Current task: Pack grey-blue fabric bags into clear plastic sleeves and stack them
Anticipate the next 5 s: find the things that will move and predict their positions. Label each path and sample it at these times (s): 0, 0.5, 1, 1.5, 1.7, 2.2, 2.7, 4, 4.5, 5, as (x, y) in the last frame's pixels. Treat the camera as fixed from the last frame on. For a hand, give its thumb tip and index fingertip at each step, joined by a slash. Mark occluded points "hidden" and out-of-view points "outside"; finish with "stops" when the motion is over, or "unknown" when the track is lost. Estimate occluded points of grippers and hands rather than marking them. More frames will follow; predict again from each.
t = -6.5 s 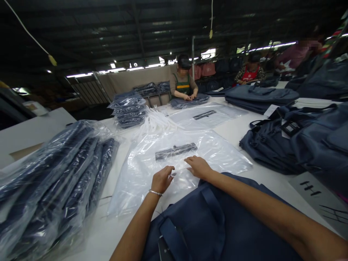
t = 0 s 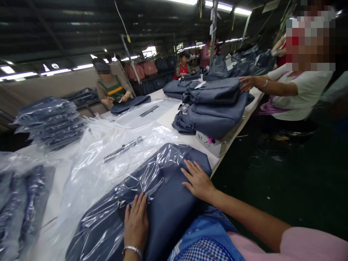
grey-blue fabric bag: (147, 207) (153, 196) (155, 197) (161, 191) (160, 189) (142, 209) (138, 214) (110, 174) (117, 180) (128, 187)
clear plastic sleeve: (128, 192) (135, 174) (135, 168) (138, 180) (138, 185) (133, 196) (132, 203) (149, 151) (101, 173) (107, 181)
left hand: (142, 209)/(147, 194) (142, 209)/(144, 193) (141, 207)/(142, 191) (137, 206)/(142, 192) (137, 208)/(143, 194) (153, 216)/(154, 204) (170, 222)/(158, 203) (101, 210)/(94, 214) (113, 212)/(100, 209) (114, 225)/(101, 217)
right hand: (184, 182)/(181, 168) (180, 187)/(173, 183) (177, 183)/(171, 179) (175, 181)/(167, 179) (168, 176)/(156, 173) (176, 177)/(170, 180) (194, 193)/(194, 197) (150, 142)/(154, 133) (156, 132)/(156, 133) (171, 136)/(170, 136)

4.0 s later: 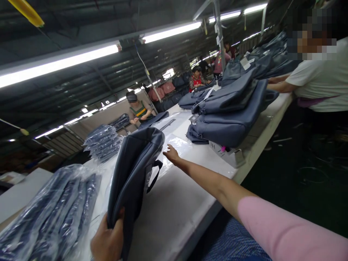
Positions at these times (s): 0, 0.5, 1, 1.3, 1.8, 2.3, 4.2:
grey-blue fabric bag: (133, 181) (138, 187) (146, 195) (141, 200) (151, 194) (157, 191) (145, 210)
clear plastic sleeve: (163, 161) (125, 180) (128, 187) (130, 193) (156, 184) (163, 183) (151, 209)
left hand: (121, 210)/(118, 213) (130, 213)/(123, 210) (132, 227)/(123, 217) (138, 217)/(131, 205) (166, 212)/(159, 193) outside/(91, 248) (172, 206)/(164, 190)
right hand: (163, 153)/(167, 145) (167, 143)/(167, 145) (180, 146)/(180, 146) (182, 167)/(183, 166) (175, 227)/(171, 231) (146, 226)/(144, 235) unknown

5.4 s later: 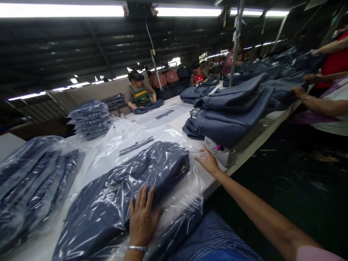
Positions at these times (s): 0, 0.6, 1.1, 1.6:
grey-blue fabric bag: (125, 197) (130, 193) (140, 185) (139, 189)
clear plastic sleeve: (133, 203) (141, 202) (150, 194) (149, 197)
left hand: (157, 204)/(152, 188) (123, 240)/(122, 220) (107, 252)/(98, 235) outside/(95, 243)
right hand: (199, 156)/(203, 144) (197, 176)/(188, 164) (185, 182)/(175, 175) (187, 177)/(173, 176)

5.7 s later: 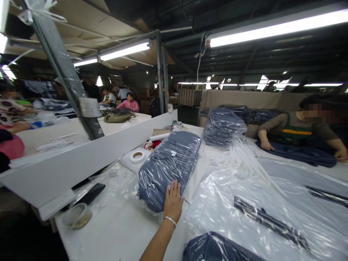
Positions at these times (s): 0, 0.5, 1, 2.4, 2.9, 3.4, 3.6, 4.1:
grey-blue fabric bag: (220, 251) (220, 251) hidden outside outside outside outside outside
clear plastic sleeve: (220, 249) (220, 249) hidden outside outside outside outside outside
left hand: (182, 197)/(180, 183) (179, 196)/(179, 183) (182, 196)/(180, 182) outside outside outside outside outside

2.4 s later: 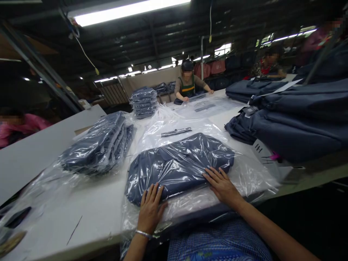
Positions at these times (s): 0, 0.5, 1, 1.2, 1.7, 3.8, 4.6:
grey-blue fabric bag: (179, 167) (179, 166) (172, 169) (172, 171) (171, 170) (213, 92) (180, 171)
clear plastic sleeve: (188, 178) (186, 177) (179, 179) (177, 182) (177, 182) (216, 117) (178, 182)
left hand: (164, 202)/(163, 187) (177, 193)/(176, 178) (189, 190)/(190, 176) (189, 189)/(190, 176) (190, 189)/(190, 176) (195, 154)/(200, 135) (181, 192)/(181, 188)
right hand: (214, 185)/(203, 175) (213, 184)/(203, 174) (232, 206)/(231, 212) (233, 207)/(232, 216) (233, 201)/(228, 196) unknown

